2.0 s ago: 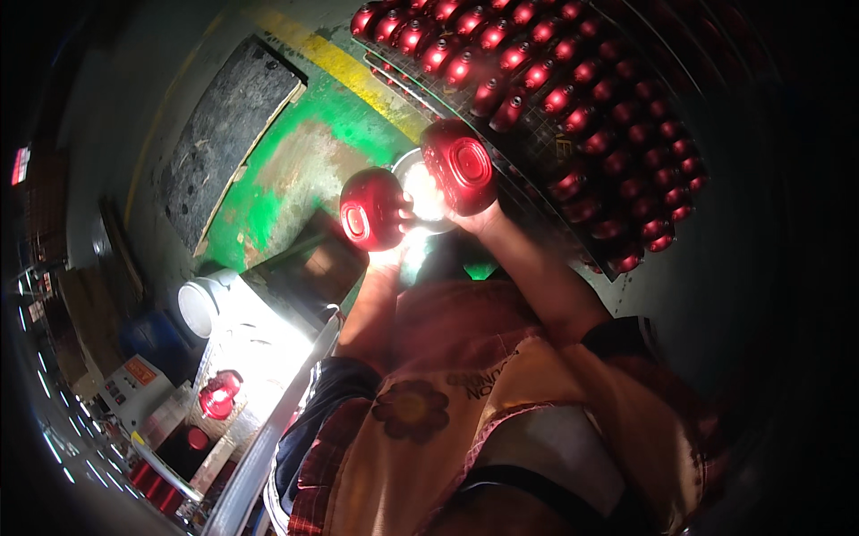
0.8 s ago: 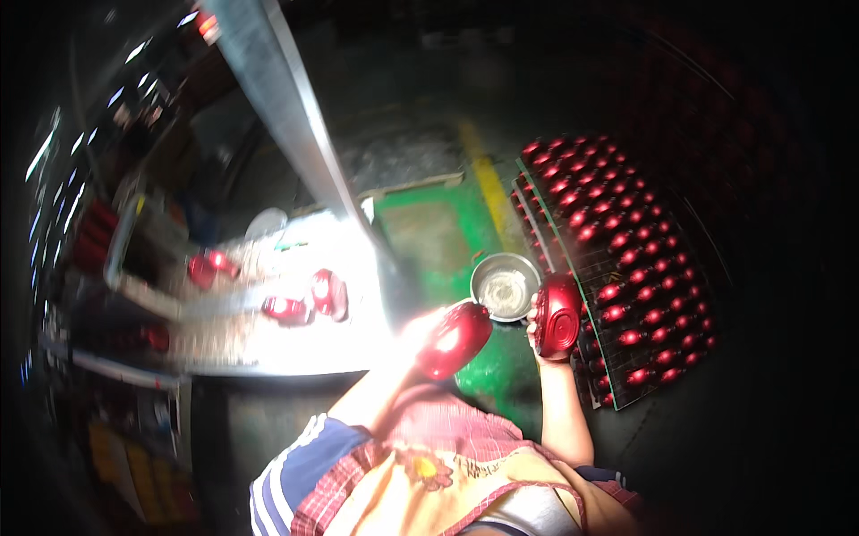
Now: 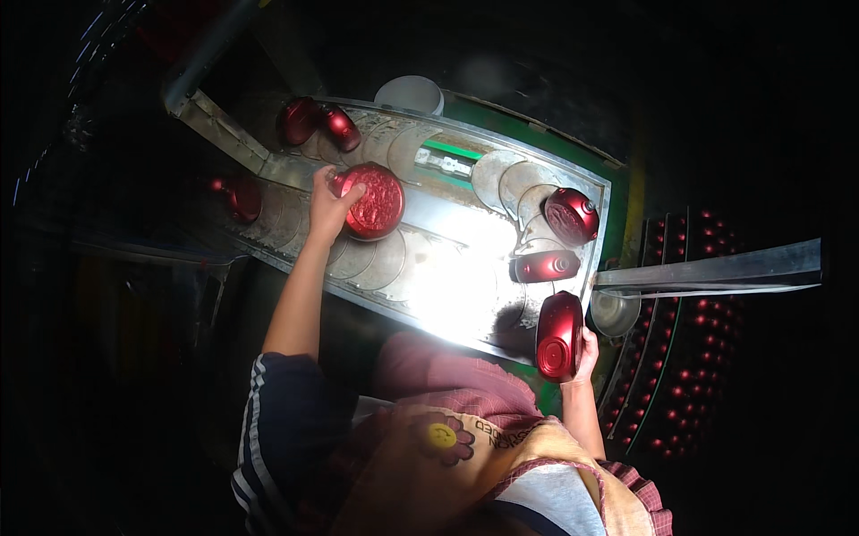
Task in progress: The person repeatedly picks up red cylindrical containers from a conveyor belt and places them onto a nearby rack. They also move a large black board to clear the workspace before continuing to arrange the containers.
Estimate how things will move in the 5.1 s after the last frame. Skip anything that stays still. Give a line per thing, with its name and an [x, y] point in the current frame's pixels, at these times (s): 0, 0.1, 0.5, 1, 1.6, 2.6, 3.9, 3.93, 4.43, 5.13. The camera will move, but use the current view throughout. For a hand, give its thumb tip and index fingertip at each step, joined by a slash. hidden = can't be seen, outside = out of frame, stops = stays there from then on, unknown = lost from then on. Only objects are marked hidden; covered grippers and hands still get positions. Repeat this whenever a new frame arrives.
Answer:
red round flat bottle: [370, 201] [364, 147] [374, 96] [400, 91] [400, 91] [400, 91] hidden hidden hidden hidden
red round flat bottle: [560, 335] [553, 315] [541, 179] [522, 168] [472, 143] [408, 135] hidden hidden hidden hidden
left hand: [363, 188]/[336, 168] [372, 152]/[341, 130] [374, 118]/[347, 100] [321, 106]/[315, 102] [339, 103]/[334, 83] [469, 159]/[447, 129] [486, 143]/[486, 125] [496, 141]/[497, 125] [659, 358]/[661, 354] [694, 374]/[695, 373]
right hand: [587, 331]/[572, 311] [586, 313]/[582, 288] [551, 194]/[566, 171] [521, 180]/[524, 154] [469, 156]/[459, 136] [607, 358]/[612, 346] [608, 387]/[610, 378] [611, 391]/[613, 382] [635, 443]/[641, 435] [660, 451]/[660, 449]

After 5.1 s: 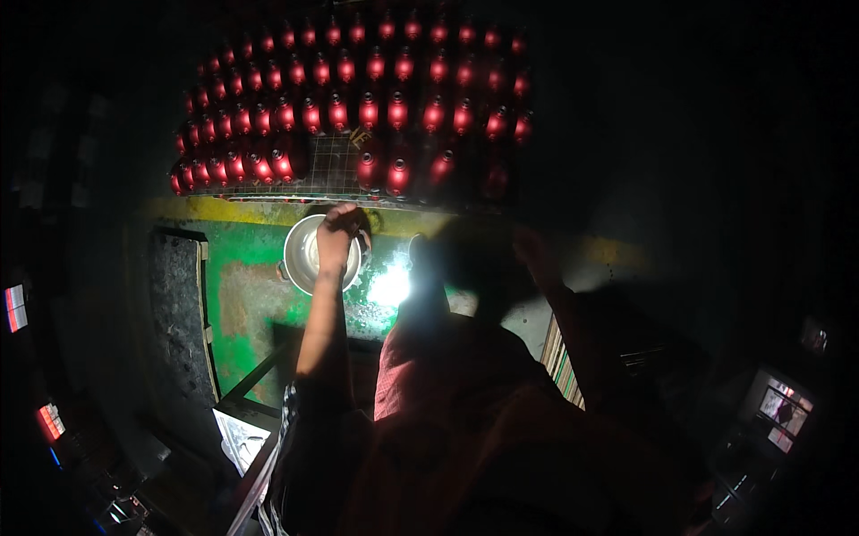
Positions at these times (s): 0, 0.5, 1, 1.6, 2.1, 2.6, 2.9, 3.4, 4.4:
red round flat bottle: [368, 169] [366, 162] [328, 238] [267, 311] [259, 302] [324, 178] [349, 166] [352, 161] [384, 176]
red round flat bottle: [399, 176] [400, 169] [396, 175] [306, 270] [327, 265] [398, 165] [395, 167] [396, 163] hidden
red round flat bottle: [495, 178] [495, 178] [495, 178] [495, 178] [495, 178] [495, 178] [495, 178] [495, 179] [483, 197]
left hand: [353, 220]/[353, 208] [380, 180]/[377, 157] [325, 251]/[304, 239] [270, 300]/[274, 285] [257, 298]/[268, 280] [333, 184]/[323, 165] [364, 181]/[357, 161] [364, 169]/[368, 162] [393, 191]/[397, 181]
right hand: [514, 242]/[514, 228] [385, 196]/[386, 167] [403, 184]/[397, 154] [300, 286]/[288, 262] [329, 235]/[321, 239] [389, 172]/[387, 154] [384, 186]/[380, 165] [494, 174]/[495, 160] [464, 173]/[454, 161]

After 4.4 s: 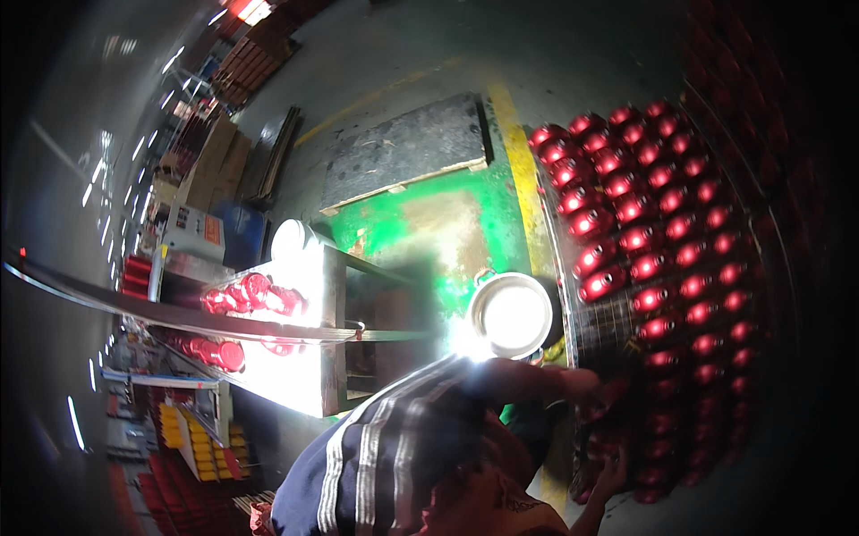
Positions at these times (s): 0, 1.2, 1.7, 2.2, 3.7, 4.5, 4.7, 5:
red round flat bottle: [604, 395] [250, 514] [214, 477] [196, 447] [202, 375] stops
red round flat bottle: hidden [295, 526] [251, 493] [226, 465] [216, 394] [187, 425] [165, 402] [151, 344]
red round flat bottle: hidden [398, 436] [308, 427] [285, 400] [295, 349] [284, 273] [275, 275] [275, 275]
red round flat bottle: [591, 480] [448, 433] [340, 419] [309, 392] [339, 388] [314, 277] [302, 266] [302, 266]
left hand: [591, 411]/[601, 409] [297, 500]/[292, 492] [256, 474]/[253, 468] [233, 445]/[231, 440] [230, 368]/[228, 355] [187, 423]/[188, 419] [160, 399]/[161, 396] [163, 322]/[164, 318]
right hand: [612, 458]/[622, 446] [366, 465]/[360, 453] [266, 447]/[263, 439] [234, 418]/[233, 412] [206, 391]/[202, 378] [219, 296]/[219, 286] [217, 286]/[217, 276] [214, 297]/[212, 284]

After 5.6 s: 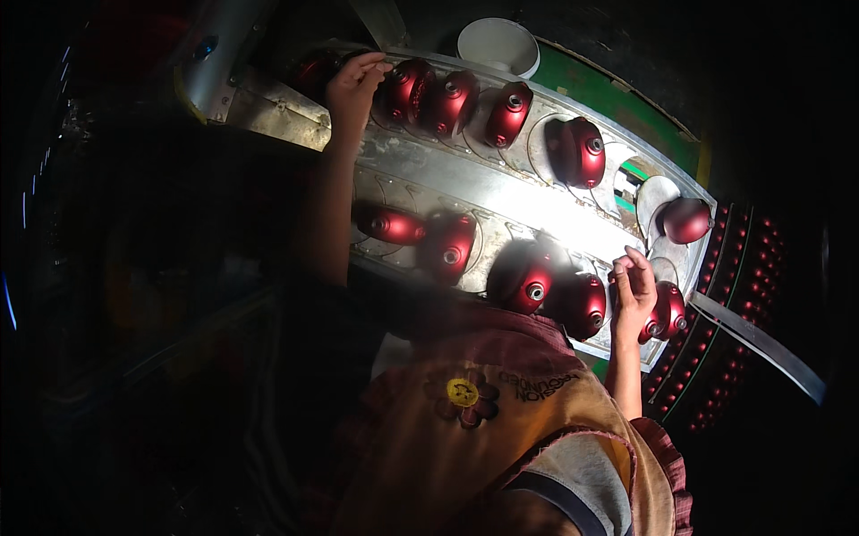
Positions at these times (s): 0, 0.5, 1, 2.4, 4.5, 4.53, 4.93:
left hand: [384, 75]/[386, 63] [466, 272]/[467, 252] [447, 249]/[418, 225] [626, 447]/[627, 436] [756, 383]/[757, 382] [758, 383]/[760, 383] [756, 392]/[760, 389]
right hand: [620, 270]/[627, 253] [622, 292]/[624, 274] [674, 326]/[677, 312] [679, 451]/[684, 444] [726, 441]/[726, 441] [727, 442]/[726, 442] [717, 439]/[720, 446]

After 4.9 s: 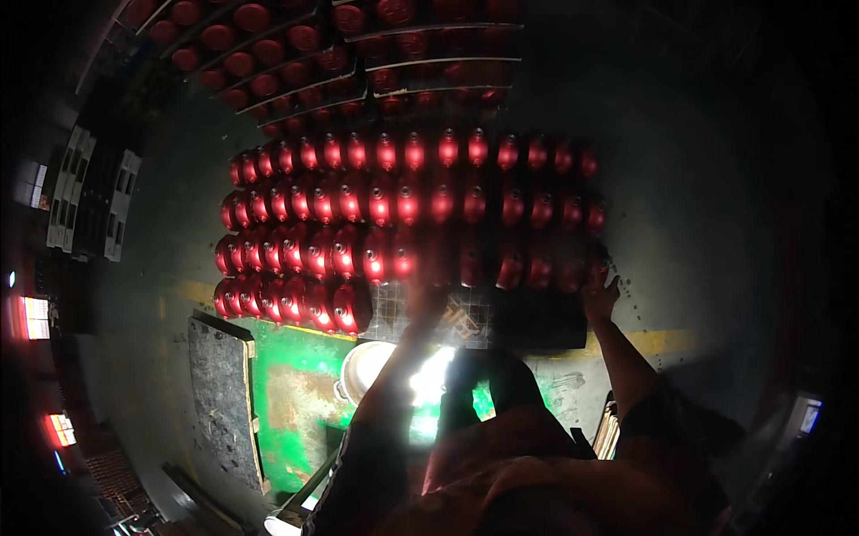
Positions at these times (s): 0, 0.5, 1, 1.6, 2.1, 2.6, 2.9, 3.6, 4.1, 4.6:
red round flat bottle: [435, 257] [440, 261] [423, 333] [350, 454] [327, 469] [337, 449] [399, 385] [485, 341] stops
red round flat bottle: [595, 273] [602, 264] [625, 312] [386, 460] [350, 473] [398, 447] [505, 374] [550, 342] [548, 350] [548, 350]
red round flat bottle: [471, 264] [471, 264] [471, 264] [471, 264] [471, 264] [471, 264] [471, 264] [471, 264] [468, 263] [397, 394]
red round flat bottle: [569, 275] [569, 275] [569, 275] [569, 275] [569, 275] [569, 275] [569, 275] [569, 275] [593, 279] [572, 361]
left hand: [447, 281]/[439, 255] [456, 273]/[454, 254] [424, 351]/[410, 321] [338, 445]/[345, 431] [326, 462]/[331, 453] [327, 451]/[339, 439] [381, 391]/[375, 375] [488, 350]/[480, 333] [479, 284]/[468, 256] [365, 414]/[364, 379]
right hand: [583, 289]/[600, 262] [593, 277]/[603, 255] [631, 322]/[650, 294] [401, 432]/[380, 444] [340, 471]/[329, 454] [404, 423]/[392, 415] [514, 372]/[523, 350] [556, 336]/[569, 313] [579, 283]/[594, 260] [606, 351]/[599, 319]

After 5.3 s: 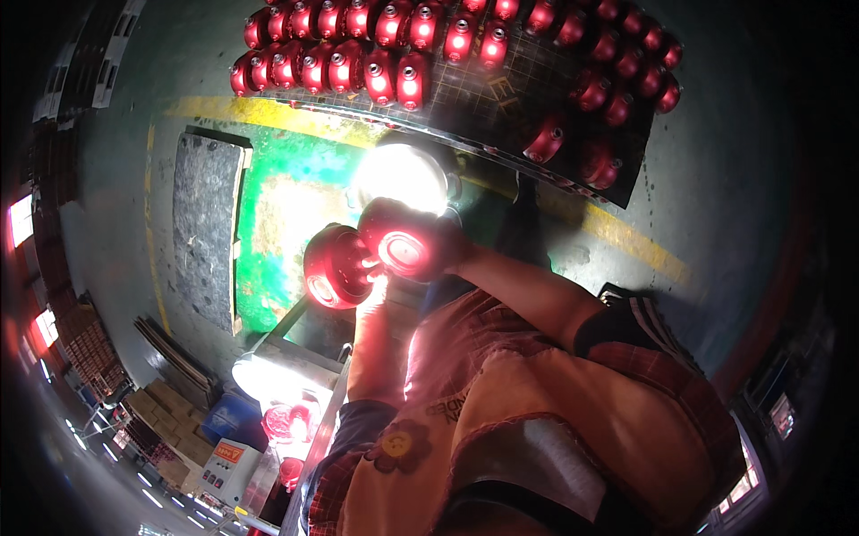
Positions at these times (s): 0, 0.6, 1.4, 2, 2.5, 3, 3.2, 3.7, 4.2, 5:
red round flat bottle: [340, 265] [365, 232] [518, 102] [524, 111] stops
red round flat bottle: [407, 240] [521, 193] [635, 163] [639, 156] stops
red round flat bottle: [592, 91] [592, 91] [592, 91] [585, 83] [525, 98] [354, 230] [336, 246] [344, 237] [451, 111] [484, 97]
red round flat bottle: [617, 107] [617, 107] [617, 107] [614, 103] [637, 121] [454, 194] [414, 213] [455, 187] [605, 95] [595, 92]
left hand: [341, 259]/[362, 234] [351, 222]/[361, 199] [527, 120]/[526, 104] [596, 106]/[600, 87] [497, 99]/[483, 71] [351, 225]/[374, 200] [341, 238]/[363, 214] [339, 239]/[359, 214] [465, 127]/[456, 99] [473, 57]/[469, 33]
right hand: [391, 267]/[375, 221] [554, 168]/[518, 158] [623, 160]/[634, 143] [599, 109]/[609, 90] [666, 132]/[665, 114] [442, 203]/[431, 176] [398, 225]/[388, 207] [455, 183]/[443, 166] [609, 99]/[616, 81] [497, 72]/[492, 42]

